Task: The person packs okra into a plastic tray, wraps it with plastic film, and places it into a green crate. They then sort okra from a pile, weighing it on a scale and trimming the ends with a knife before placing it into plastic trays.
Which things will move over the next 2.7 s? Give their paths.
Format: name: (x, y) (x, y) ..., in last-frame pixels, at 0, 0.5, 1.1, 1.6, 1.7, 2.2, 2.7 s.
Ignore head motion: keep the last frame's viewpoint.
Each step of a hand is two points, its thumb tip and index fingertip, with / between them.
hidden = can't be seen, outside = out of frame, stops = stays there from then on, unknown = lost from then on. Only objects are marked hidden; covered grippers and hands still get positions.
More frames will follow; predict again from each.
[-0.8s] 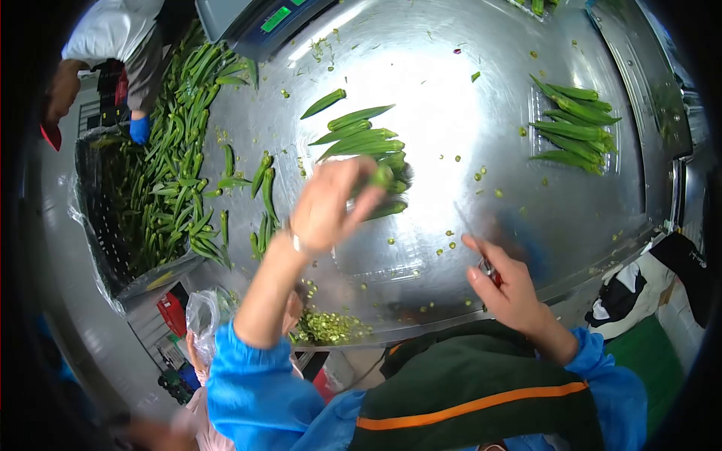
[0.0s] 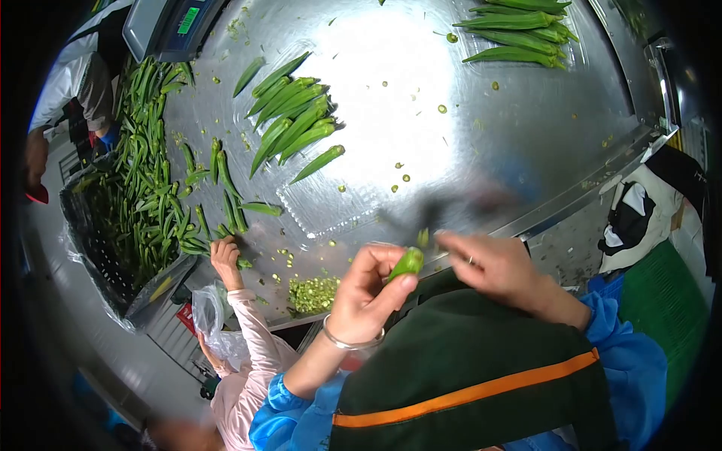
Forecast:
small knife: (415, 235) (454, 217) (430, 209) (406, 243) (412, 244) (449, 210) (449, 193)
green okra pod: (406, 265) (298, 97) (288, 193) (383, 260) (384, 261) (307, 210) (281, 98)
green okra pod: (298, 100) (308, 128) (323, 167) (402, 256) (407, 259) (328, 195) (294, 89)
left hand: (410, 285)/(400, 254) (295, 105)/(295, 86) (321, 189)/(311, 155) (412, 266)/(402, 238) (413, 273)/(406, 242) (337, 211)/(329, 190) (290, 99)/(287, 78)
right hand: (458, 263)/(447, 235) (457, 239)/(458, 230) (443, 240)/(435, 203) (450, 259)/(434, 228) (455, 254)/(443, 225) (460, 234)/(456, 218) (459, 223)/(457, 206)

